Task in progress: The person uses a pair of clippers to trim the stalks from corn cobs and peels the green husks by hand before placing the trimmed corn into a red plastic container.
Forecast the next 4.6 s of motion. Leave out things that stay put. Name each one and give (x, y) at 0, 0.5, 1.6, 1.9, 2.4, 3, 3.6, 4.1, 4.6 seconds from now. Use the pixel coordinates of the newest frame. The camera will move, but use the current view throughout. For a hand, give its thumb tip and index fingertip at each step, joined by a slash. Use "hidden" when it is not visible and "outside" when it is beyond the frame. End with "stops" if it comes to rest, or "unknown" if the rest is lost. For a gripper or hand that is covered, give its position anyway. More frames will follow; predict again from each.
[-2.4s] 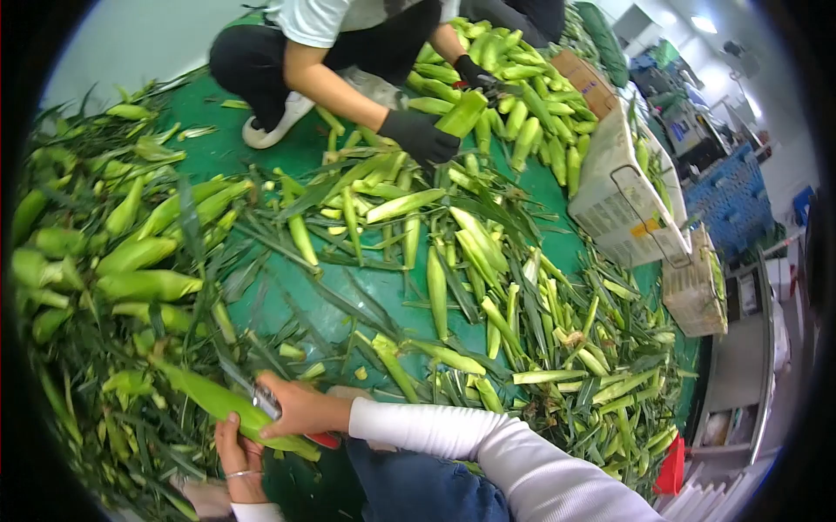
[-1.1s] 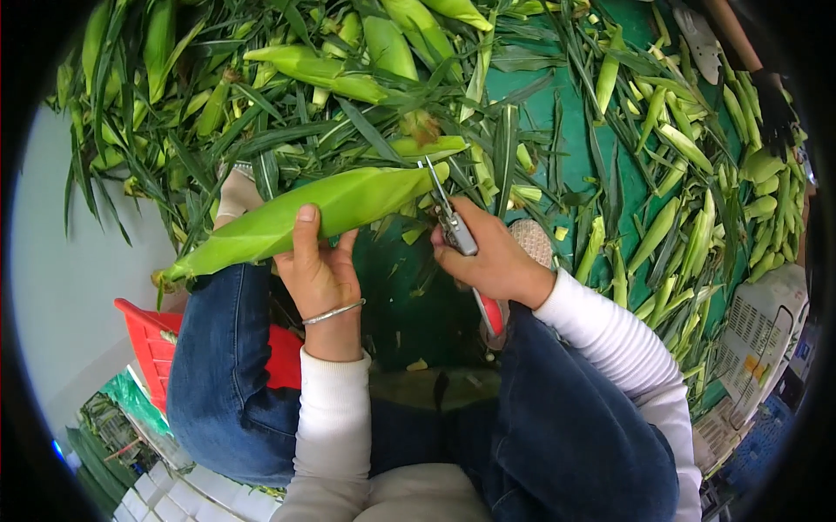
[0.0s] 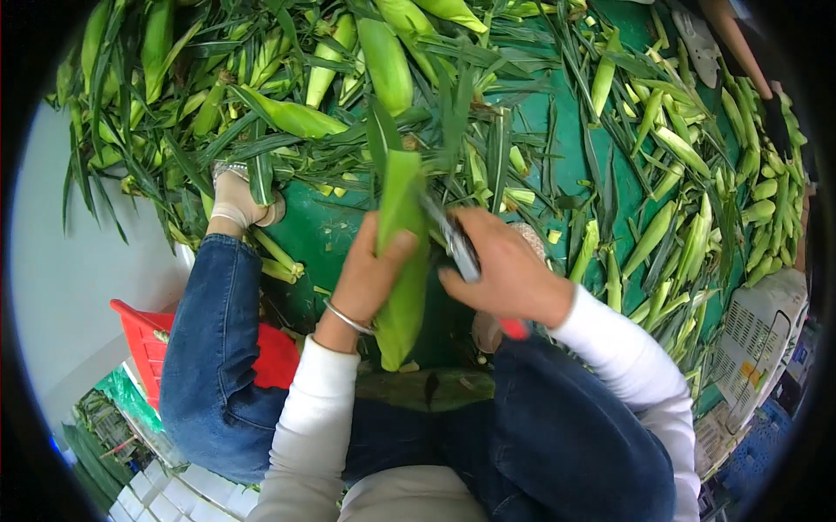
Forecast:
red-handled clippers: (458, 248) (461, 218) (429, 161) (409, 200) (430, 209) (398, 238) (412, 249) (404, 273) (466, 213)
green corn cob: (401, 258) (413, 275) hidden hidden hidden hidden hidden hidden hidden
green corn cob: (385, 65) (385, 65) (320, 132) (244, 182) (270, 233) (247, 222) (330, 256) (308, 297) (211, 302)
left hand: (404, 232)/(404, 217) (378, 218)/(421, 227) (158, 225)/(170, 195) (217, 160)/(233, 157) (227, 215)/(243, 177) (238, 216)/(238, 205) (355, 251)/(348, 237) (328, 238)/(367, 253) (116, 301)/(127, 266)
right hand: (454, 266)/(463, 225) (446, 242)/(452, 212) (412, 184)/(385, 154) (402, 235)/(369, 201) (405, 233)/(407, 205) (387, 262)/(385, 233) (419, 268)/(398, 224) (399, 304)/(389, 272) (433, 232)/(439, 199)

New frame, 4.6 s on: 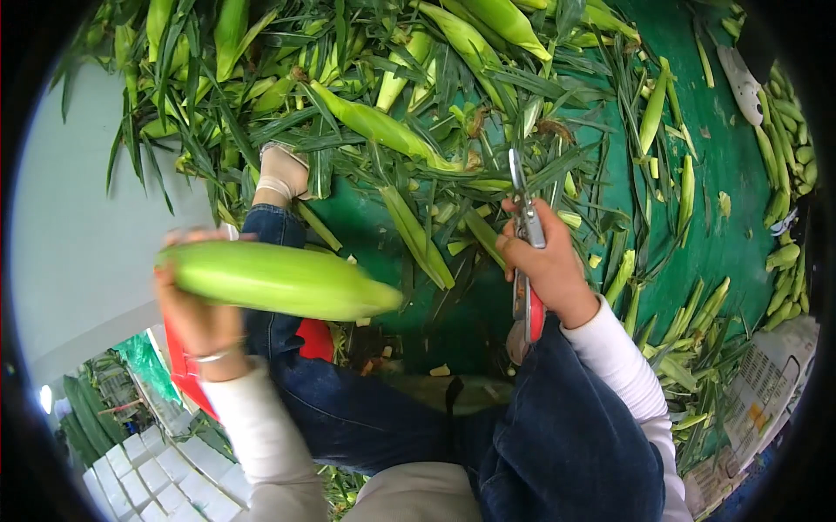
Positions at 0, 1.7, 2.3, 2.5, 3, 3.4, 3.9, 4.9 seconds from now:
red-handled clippers: (529, 228) (514, 243) (476, 244) (487, 254) (497, 232) (486, 239) (483, 258) (508, 241)
green corn cob: (372, 125) (408, 138) (395, 201) (406, 214) (396, 237) (388, 231) (410, 246) (418, 237)
left hand: (167, 262)/(184, 231) (400, 153)/(408, 126) (316, 184)/(331, 189) (329, 201)/(348, 206) (322, 200)/(347, 208) (324, 195)/(339, 197) (361, 201)/(368, 209) (410, 264)/(393, 224)
right hand: (498, 241)/(505, 212) (493, 263)/(503, 237) (459, 272)/(463, 235) (471, 269)/(477, 245) (460, 243)/(486, 216) (485, 259)/(487, 219) (462, 289)/(457, 261) (487, 257)/(500, 229)

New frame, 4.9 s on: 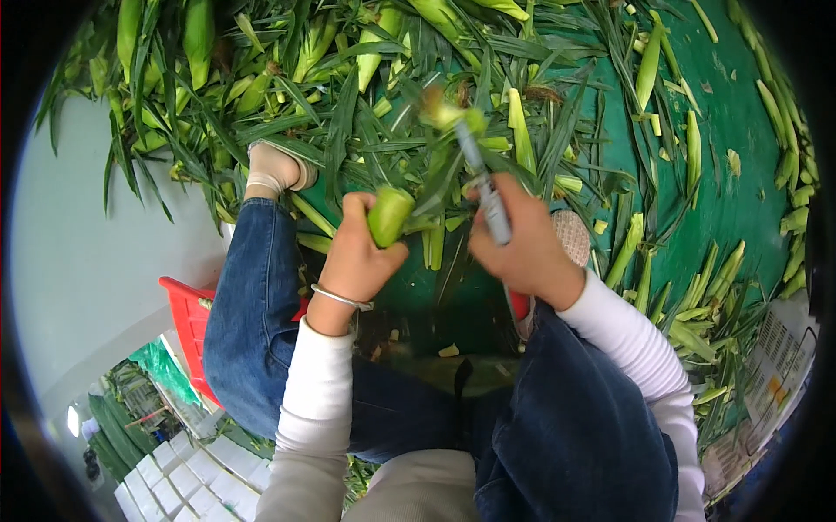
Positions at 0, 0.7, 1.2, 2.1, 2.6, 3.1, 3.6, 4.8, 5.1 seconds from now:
red-handled clippers: (492, 211) (460, 246) (506, 96) (496, 175) (467, 230) (454, 216) (477, 228) (475, 21) (485, 61)
green corn cob: (388, 217) (410, 271) (145, 323) hidden hidden hidden hidden hidden hidden
green corn cob: (444, 23) (444, 23) (444, 23) (322, 157) (332, 196) (360, 201) (355, 201) (166, 345) hidden
left hand: (397, 245)/(376, 206) (389, 211)/(423, 214) (91, 288)/(101, 273) (300, 146)/(318, 131) (314, 199)/(321, 168) (317, 176)/(355, 168) (372, 204)/(354, 171) (135, 353)/(141, 340) (172, 351)/(175, 349)
right hand: (469, 231)/(483, 199) (450, 266)/(452, 229) (495, 112)/(514, 85) (478, 211)/(480, 143) (442, 242)/(444, 224) (429, 252)/(434, 202) (475, 256)/(468, 204) (470, 33)/(486, 14) (461, 70)/(492, 55)

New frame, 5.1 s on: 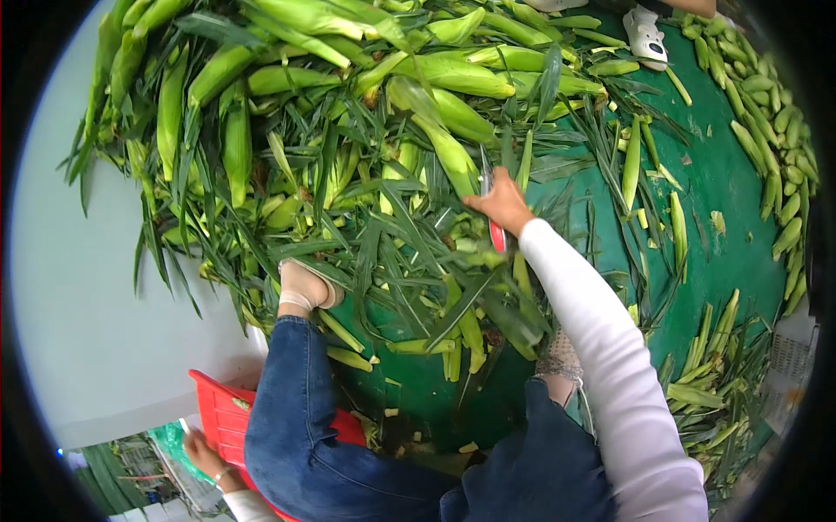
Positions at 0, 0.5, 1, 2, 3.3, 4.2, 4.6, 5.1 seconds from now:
red-handled clippers: (487, 191) (507, 311) (524, 333) (491, 336) (501, 241) (531, 337) (481, 343) (508, 328)
green corn cob: (452, 159) (410, 267) (443, 324) (429, 324) hidden hidden hidden hidden
green corn cob: (457, 76) (457, 76) (457, 76) (457, 76) (457, 76) (408, 254) (371, 312) (384, 329)
left hand: (191, 434)/(194, 433) (428, 335)/(402, 301) (402, 376)/(393, 328) (430, 353)/(404, 315) (197, 368)/(197, 361) (379, 265)/(381, 236) (327, 317)/(335, 290) (332, 311)/(349, 296)
right hand: (467, 202)/(492, 183) (494, 341)/(480, 298) (509, 349)/(505, 331) (483, 357)/(475, 314) (483, 256)/(498, 238) (512, 356)/(520, 335) (461, 371)/(462, 330) (479, 347)/(491, 314)

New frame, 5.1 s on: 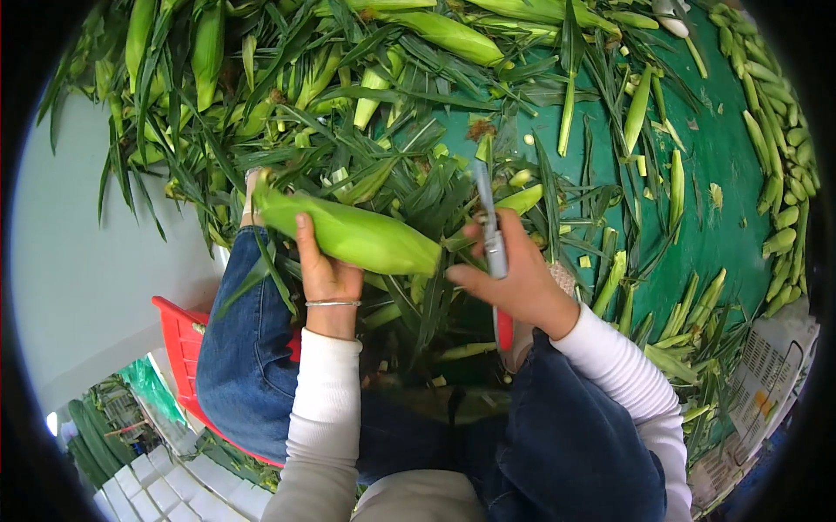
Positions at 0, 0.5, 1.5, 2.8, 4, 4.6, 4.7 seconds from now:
red-handled clippers: (495, 248) (497, 271) (472, 280) (493, 275) (504, 247) (470, 272) (468, 256)
green corn cob: (353, 235) (373, 238) (425, 296) hidden hidden hidden hidden
green corn cob: (137, 39) (137, 39) (137, 39) (137, 39) (469, 187) (330, 204) (345, 215)
left hand: (298, 217)/(319, 202) (367, 225)/(374, 213) (412, 257)/(433, 256) (189, 197)/(186, 199) (412, 160)/(429, 158) (292, 193)/(291, 175) (310, 200)/(301, 177)
right hand: (461, 266)/(477, 231) (498, 290)/(502, 254) (455, 304)/(463, 274) (469, 298)/(478, 266) (483, 272)/(499, 214) (456, 299)/(455, 239) (453, 276)/(452, 227)

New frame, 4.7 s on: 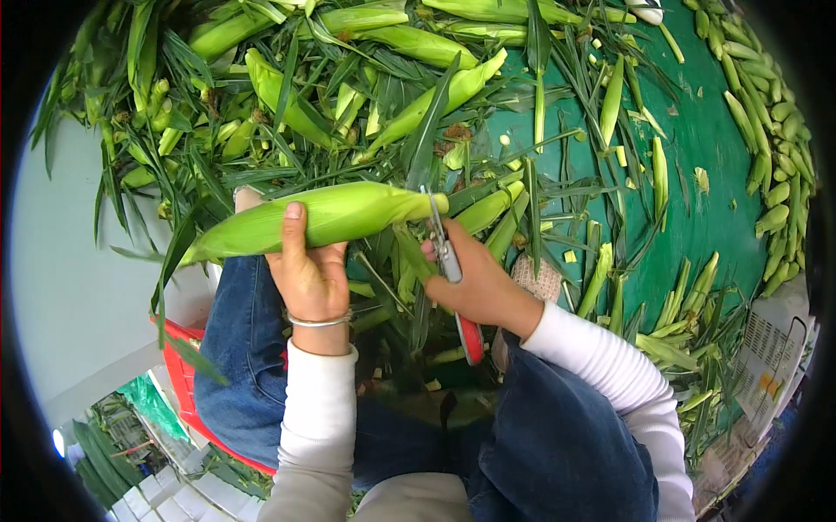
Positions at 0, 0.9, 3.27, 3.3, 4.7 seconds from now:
red-handled clippers: (447, 257) (458, 257) (503, 251) (510, 242) (468, 272)
green corn cob: (313, 219) (388, 252) hidden hidden hidden
green corn cob: (287, 99) (287, 99) (337, 133) (357, 150) (427, 265)
left hand: (290, 211)/(282, 189) (364, 298)/(361, 235) (339, 166)/(321, 146) (355, 192)/(338, 163) (368, 270)/(345, 233)
right hand: (433, 278)/(430, 230) (446, 281)/(452, 255) (470, 270)/(489, 235) (471, 259)/(494, 224) (438, 300)/(430, 265)

